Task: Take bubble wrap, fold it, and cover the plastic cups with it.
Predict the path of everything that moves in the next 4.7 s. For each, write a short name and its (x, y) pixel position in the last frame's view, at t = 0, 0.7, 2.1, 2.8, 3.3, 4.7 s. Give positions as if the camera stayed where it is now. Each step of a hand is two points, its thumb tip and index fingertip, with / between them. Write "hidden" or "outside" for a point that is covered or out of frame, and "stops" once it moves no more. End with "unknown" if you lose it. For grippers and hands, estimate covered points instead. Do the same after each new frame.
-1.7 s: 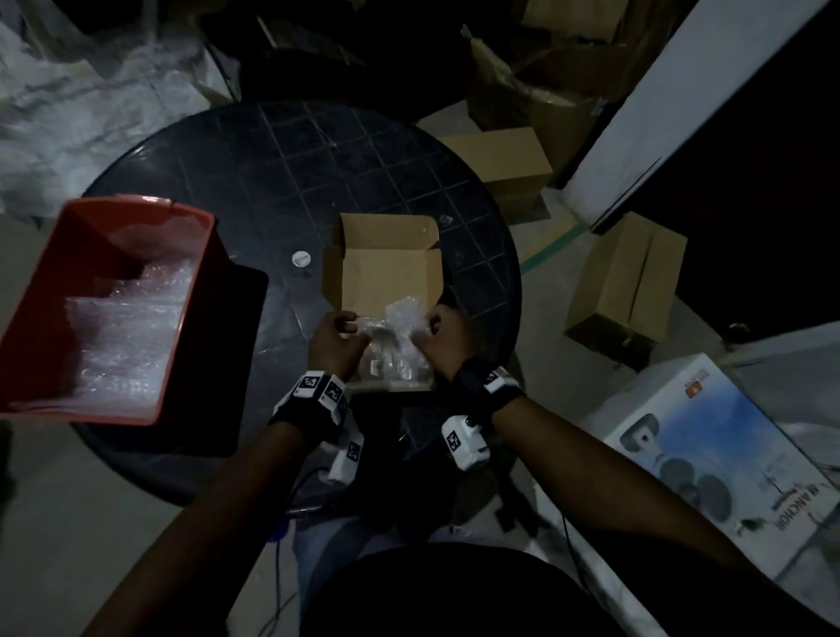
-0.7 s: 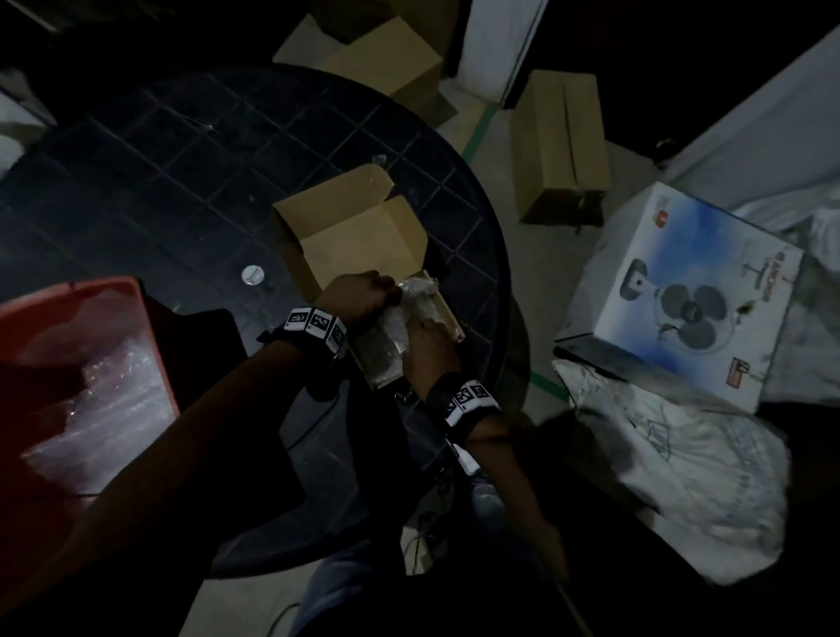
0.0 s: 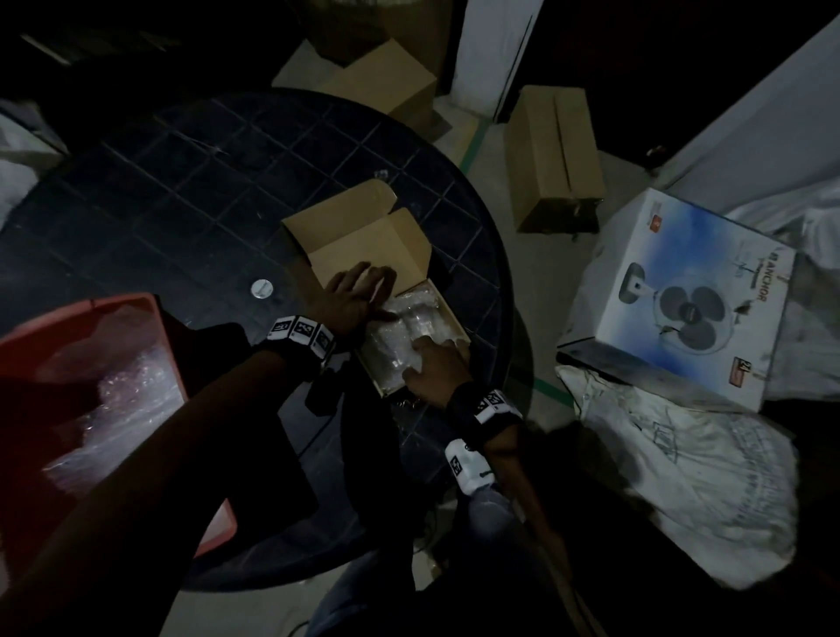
clear bubble wrap sheet: hidden hidden (130, 431) (159, 382) (311, 345) (455, 277)
left hand: (393, 317)/(388, 275) (380, 312)/(380, 294) (85, 473)/(78, 461) (141, 422)/(144, 401) (250, 303)/(277, 308) (427, 278)/(408, 286)
right hand: (405, 368)/(415, 346) (414, 356)/(424, 348) (182, 462)/(174, 432) (220, 344)/(219, 336) (345, 317)/(332, 310) (487, 257)/(476, 248)

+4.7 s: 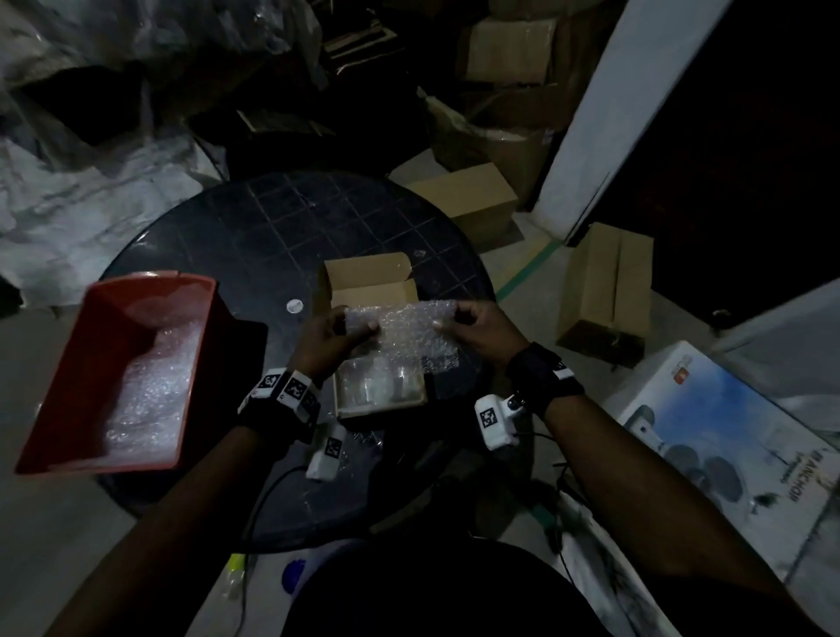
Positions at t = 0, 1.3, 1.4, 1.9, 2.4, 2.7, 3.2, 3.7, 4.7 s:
clear bubble wrap sheet: (404, 332) (414, 349) (414, 348) (410, 370) stops
left hand: (379, 324)/(369, 327) (391, 320)/(398, 324) (392, 328)/(401, 331) (388, 342)/(407, 345) (395, 350)/(413, 338) (389, 343)/(409, 342) (395, 364)/(414, 336) (351, 379)/(370, 371) (279, 333)/(288, 321)
right hand: (436, 327)/(433, 318) (423, 379)/(427, 372) (418, 392)/(417, 376) (397, 407)/(416, 388) (390, 400)/(409, 394) (397, 388)/(411, 392) (398, 397)/(407, 396) (366, 383)/(384, 358) (304, 356)/(314, 342)

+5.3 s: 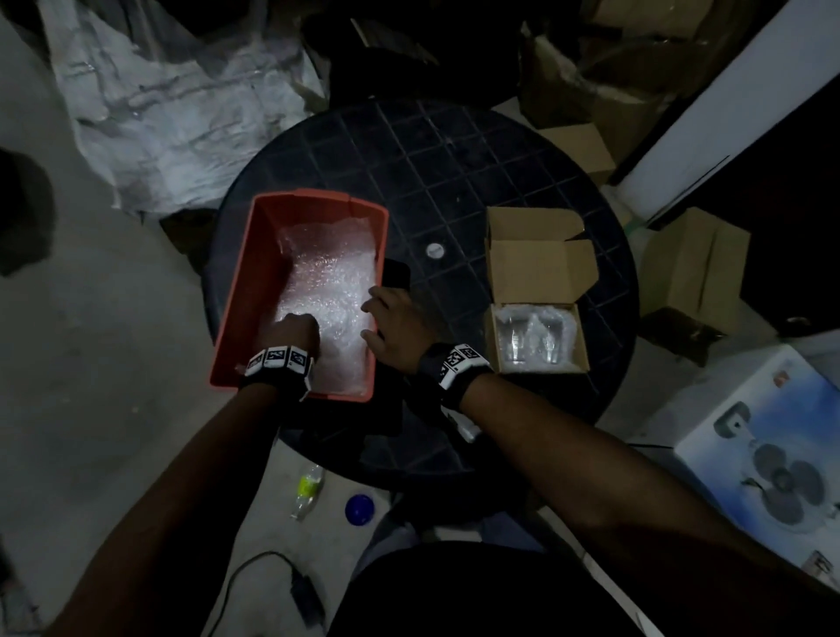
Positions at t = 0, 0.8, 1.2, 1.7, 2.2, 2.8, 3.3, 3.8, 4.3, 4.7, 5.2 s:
clear bubble wrap sheet: (325, 315) (379, 297) (471, 320) (506, 357) (516, 297) (530, 307) (530, 289) (541, 262) (543, 315) (558, 291) (549, 283)
left hand: (313, 352)/(307, 343) (324, 285)/(342, 277) (464, 254)/(483, 288) (475, 313)/(474, 292) (478, 295)/(480, 278) (489, 287)/(521, 244) (484, 261)/(489, 244) (510, 201)/(509, 205) (508, 280)/(494, 216) (511, 279)/(515, 251) (526, 253)/(490, 239)
right hand: (365, 338)/(367, 313) (437, 264)/(432, 268) (536, 260)/(512, 276) (557, 301)/(540, 316) (574, 312)/(562, 307) (569, 314)/(566, 286) (576, 302)/(583, 288) (578, 299)/(580, 273) (601, 302)/(632, 271) (593, 311)/(601, 293) (607, 284)/(624, 272)

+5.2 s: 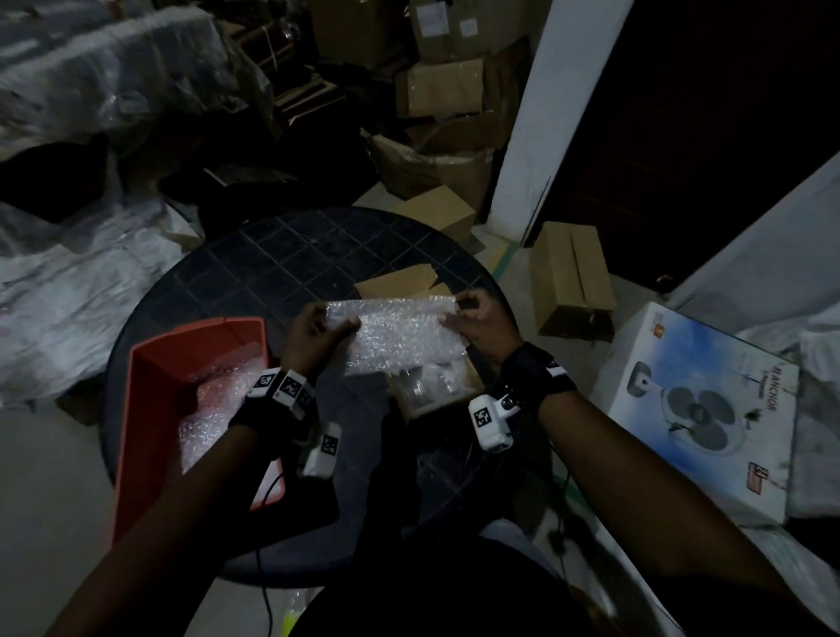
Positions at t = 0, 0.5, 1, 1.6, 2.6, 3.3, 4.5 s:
clear bubble wrap sheet: (398, 334) (411, 344) (424, 353) (429, 350) (411, 378) stops
left hand: (362, 319)/(340, 316) (373, 353)/(371, 328) (382, 360)/(374, 351) (404, 405)/(412, 390) (437, 388)/(409, 397) (434, 401)/(399, 405) (412, 411)/(404, 421)
right hand: (441, 318)/(453, 304) (448, 336)/(445, 321) (455, 357)/(461, 352) (445, 324)/(453, 313) (415, 368)/(405, 362) (419, 359)/(396, 371) (405, 363)/(394, 370)

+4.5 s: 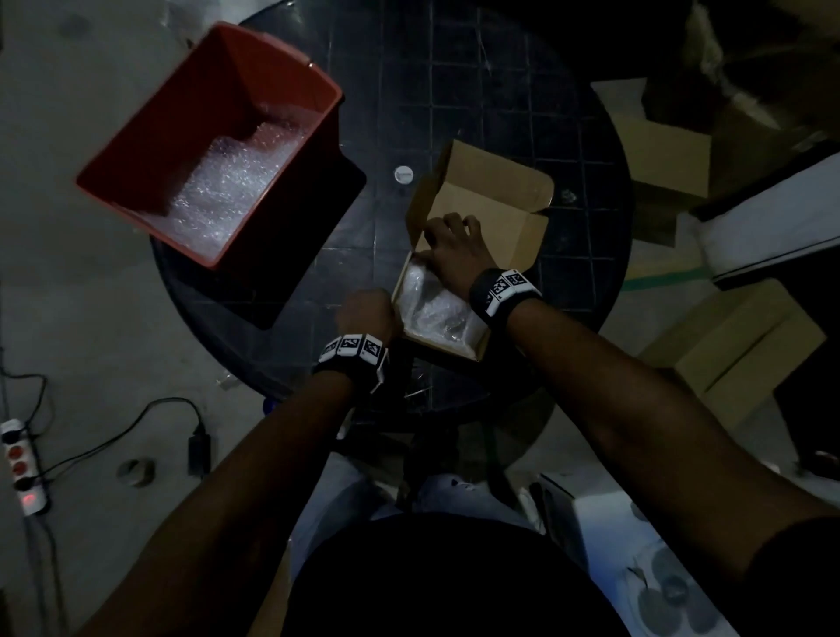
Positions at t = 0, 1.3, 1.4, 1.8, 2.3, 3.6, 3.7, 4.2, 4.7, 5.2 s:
clear bubble wrap sheet: (226, 190) (247, 175) (238, 169) (223, 159) (224, 172) (319, 146) (357, 161) (469, 209) (517, 174) (494, 162)
left hand: (394, 310)/(380, 312) (213, 187)/(217, 174) (204, 162)/(215, 163) (185, 152)/(203, 131) (198, 165)/(185, 166) (299, 65)/(295, 19) (320, 73)/(321, 24) (443, 109)/(453, 94) (484, 119)/(519, 42) (480, 57)/(495, 52)
right hand: (432, 263)/(418, 260) (252, 188)/(273, 149) (247, 184)/(270, 147) (233, 140)/(285, 127) (237, 177)/(275, 168) (427, 161)/(442, 158) (478, 161)/(493, 157) (581, 175)/(588, 175) (586, 160)/(616, 116) (578, 158)/(598, 139)

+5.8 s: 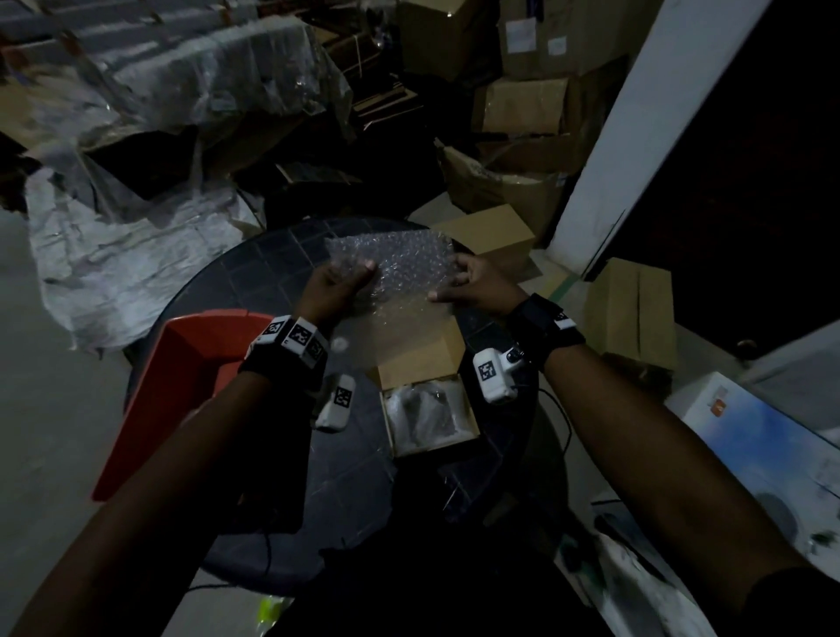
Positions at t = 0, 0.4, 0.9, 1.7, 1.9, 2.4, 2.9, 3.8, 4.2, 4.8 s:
clear bubble wrap sheet: (391, 286) (406, 304) (407, 333) (417, 355) (430, 390) (435, 412) (437, 413) (432, 414) stops
left hand: (372, 266)/(376, 281) (382, 293)/(379, 290) (361, 299)/(336, 265) (384, 340)/(384, 346) (396, 388)/(380, 377) (401, 433)/(399, 405) (421, 437)/(408, 394) (413, 447)/(403, 406) (411, 438)/(396, 395) (403, 436)/(395, 397)
right hand: (426, 297)/(433, 270) (423, 293)/(451, 260) (435, 288)/(449, 257) (450, 345)/(452, 340) (457, 375)/(470, 356) (462, 422)/(463, 395) (466, 422)/(441, 383) (464, 439)/(448, 397) (445, 437)/(440, 390) (450, 431)/(440, 385)

